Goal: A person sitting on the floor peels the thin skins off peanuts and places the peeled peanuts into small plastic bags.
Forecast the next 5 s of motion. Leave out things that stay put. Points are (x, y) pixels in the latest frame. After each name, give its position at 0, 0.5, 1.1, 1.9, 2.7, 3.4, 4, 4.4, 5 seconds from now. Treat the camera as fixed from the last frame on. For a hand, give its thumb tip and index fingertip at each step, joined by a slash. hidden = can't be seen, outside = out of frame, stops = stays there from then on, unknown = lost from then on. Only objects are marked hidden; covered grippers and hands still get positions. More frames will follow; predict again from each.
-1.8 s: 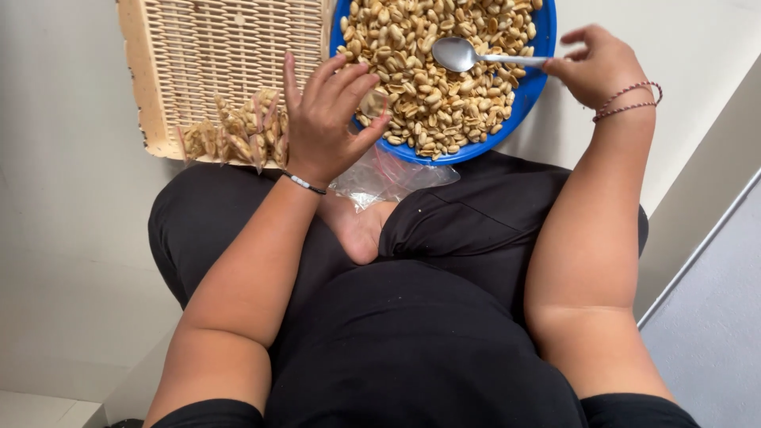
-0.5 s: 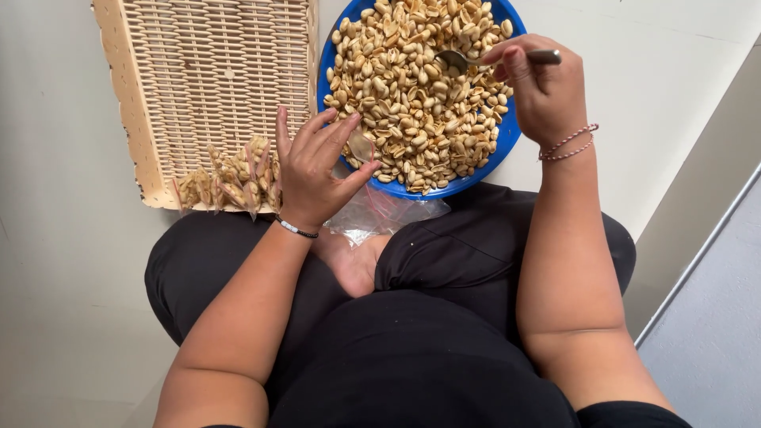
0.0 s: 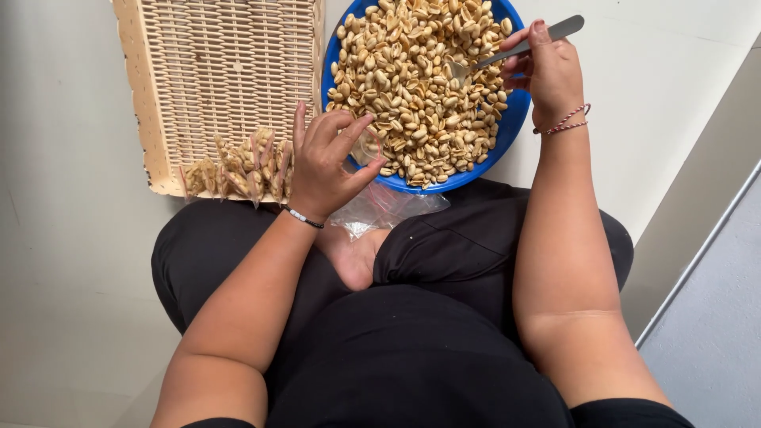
metal spoon: (505, 53) (489, 61) (460, 75) (440, 93) (428, 121) (425, 131) (430, 133) (446, 132) (526, 59)
small clear plastic bag: (366, 145) (371, 138) (390, 128) (390, 129) (393, 130) (386, 132) (381, 124) (382, 125) (390, 126)
left hand: (381, 158)/(373, 119) (384, 140)/(372, 109) (401, 135)/(389, 102) (410, 133)/(390, 89) (414, 130)/(401, 102) (407, 132)/(394, 95) (398, 128)/(385, 92) (407, 127)/(388, 94) (406, 135)/(394, 102)
right hand: (540, 20)/(506, 47) (540, 15)/(501, 44) (483, 35)/(458, 65) (450, 72)/(439, 88) (416, 120)/(421, 120) (413, 126)/(421, 128) (419, 131)/(428, 132) (440, 129)/(445, 136) (547, 26)/(527, 53)

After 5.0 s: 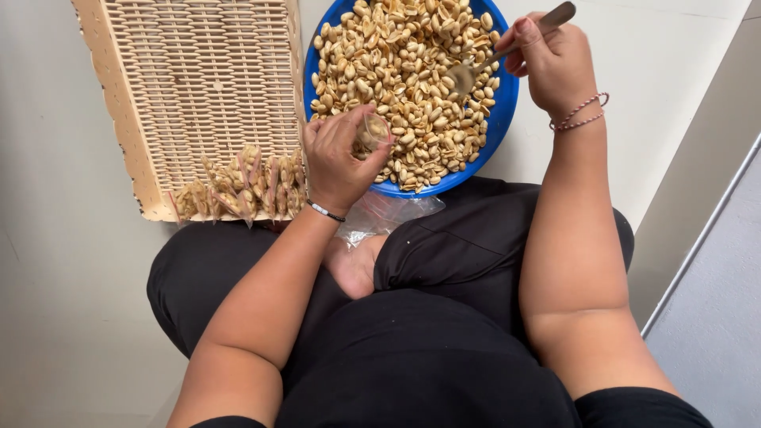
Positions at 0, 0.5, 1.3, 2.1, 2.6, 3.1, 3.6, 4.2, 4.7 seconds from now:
metal spoon: (502, 53) (489, 59) (448, 97) (426, 137) (500, 56) (492, 54) (486, 69) (496, 76) (502, 65)
small clear plastic bag: (372, 132) (379, 135) (382, 139) (381, 145) stops
left hand: (389, 139)/(374, 108) (393, 142)/(380, 109) (395, 142)/(377, 113) (399, 150)/(386, 116) stops
right hand: (519, 19)/(503, 47) (514, 20)/(493, 49) (445, 75)/(439, 96) (420, 135)/(427, 137) (512, 29)/(501, 43) (520, 13)/(501, 38) (514, 26)/(496, 44) (517, 39)/(499, 60) (534, 22)/(513, 39)

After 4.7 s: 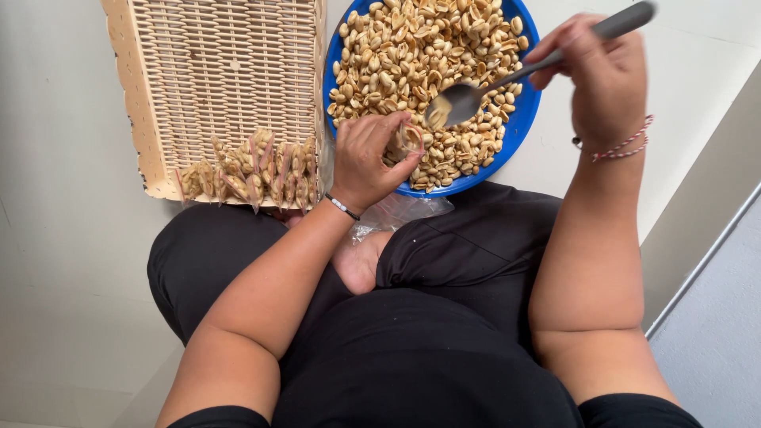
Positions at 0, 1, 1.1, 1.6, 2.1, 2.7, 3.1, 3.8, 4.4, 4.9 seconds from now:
metal spoon: (529, 70) (448, 119) (450, 125) (466, 98) stops
small clear plastic bag: (405, 140) (379, 137) (377, 141) (379, 151) (384, 130) (388, 139) (387, 139) (391, 142) (393, 135) (393, 134)
left hand: (416, 148)/(409, 114) (370, 151)/(375, 110) (369, 155)/(376, 119) (383, 161)/(382, 133) (391, 138)/(390, 113) (394, 132)/(393, 123) (394, 135)/(393, 125) (396, 133)/(394, 128) (390, 129)/(392, 118) (387, 128)/(386, 123)
right hand: (570, 29)/(546, 44) (452, 154)/(442, 141) (455, 160)/(441, 153) (392, 153)/(399, 156) (397, 139)/(398, 124) (401, 139)/(404, 133) (396, 144)/(397, 136) (403, 144)/(409, 136) (407, 138)/(410, 131) (407, 137)/(411, 131)

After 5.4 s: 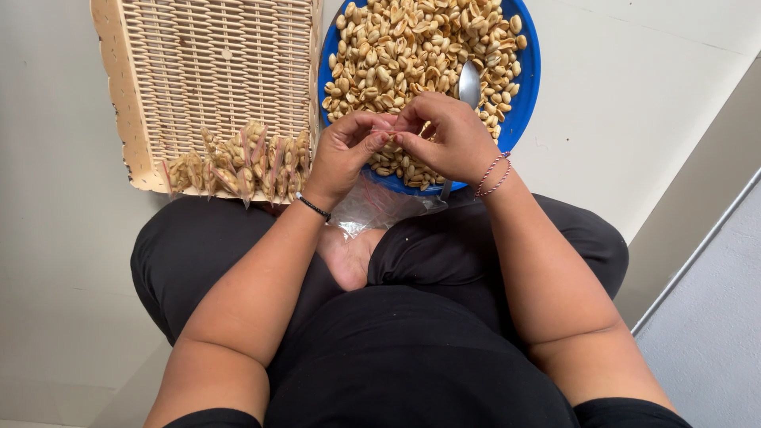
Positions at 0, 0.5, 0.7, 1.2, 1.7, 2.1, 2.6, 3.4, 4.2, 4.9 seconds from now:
small clear plastic bag: (388, 138) (390, 139) (388, 141) (387, 139) (392, 130) (388, 122) (388, 126) (386, 128) (171, 101) (197, 125)
left hand: (391, 133)/(389, 125) (391, 136)/(384, 133) (395, 139)/(387, 134) (389, 132)/(387, 130) (396, 134)/(391, 110) (390, 137)/(378, 111) (377, 138)/(387, 117) (394, 142)/(386, 116) (180, 101)/(178, 90) (237, 102)/(214, 79)
right hand: (396, 140)/(402, 132) (399, 143)/(405, 137) (395, 143)/(400, 137) (397, 138)/(403, 135) (404, 126)/(410, 129) (390, 148)/(399, 124) (411, 132)/(412, 119) (395, 139)/(398, 124) (392, 136)/(394, 117) (367, 171)/(373, 157)

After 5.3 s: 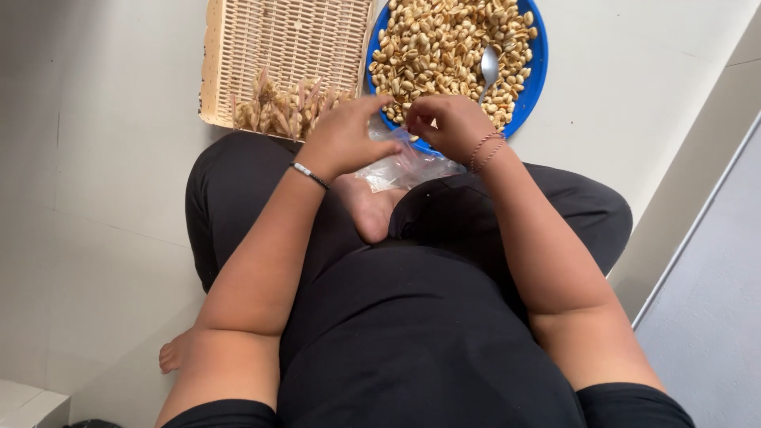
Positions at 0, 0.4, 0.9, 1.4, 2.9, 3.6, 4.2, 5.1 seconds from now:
metal spoon: (484, 90) (484, 90) (484, 90) (484, 90) (490, 88) (540, 58) (511, 67) (499, 61)
small clear plastic bag: (398, 136) (409, 125) (404, 116) (401, 115) (396, 118) (402, 114) (403, 114) (419, 95)
left hand: (395, 148)/(389, 101) (433, 144)/(436, 115) (425, 129)/(421, 106) (426, 121)/(417, 112) (425, 121)/(411, 114) (426, 123)/(418, 100) (427, 123)/(416, 113) (432, 96)/(426, 77)
right hand: (412, 129)/(414, 126) (418, 115)/(418, 121) (412, 112)/(417, 111) (443, 99)/(437, 99) (488, 113)/(484, 113) (594, 27)/(546, 56) (575, 28)/(521, 57) (557, 6)/(507, 52)

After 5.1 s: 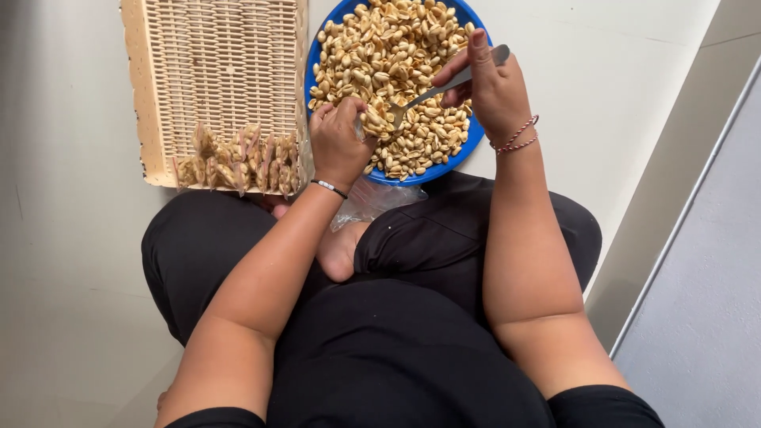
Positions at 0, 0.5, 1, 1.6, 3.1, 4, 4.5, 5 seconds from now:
metal spoon: (434, 90) (435, 97) (445, 105) (440, 107) (443, 111) (424, 116) (475, 82) (465, 83)
small clear plastic bag: (361, 127) (380, 124) (390, 125) (391, 127) (389, 123) (371, 125) (356, 140) (375, 139)
left hand: (377, 125)/(365, 109) (393, 124)/(382, 105) (412, 125)/(395, 101) (418, 128)/(398, 96) (403, 133)/(394, 79) (400, 132)/(382, 97) (374, 151)/(358, 121) (397, 150)/(383, 117)
right hand: (479, 34)/(441, 80) (460, 51)/(436, 95) (457, 68)/(448, 101) (441, 81)/(440, 104) (441, 105)/(448, 115) (421, 123)/(432, 126) (514, 48)/(481, 78) (512, 36)/(474, 78)

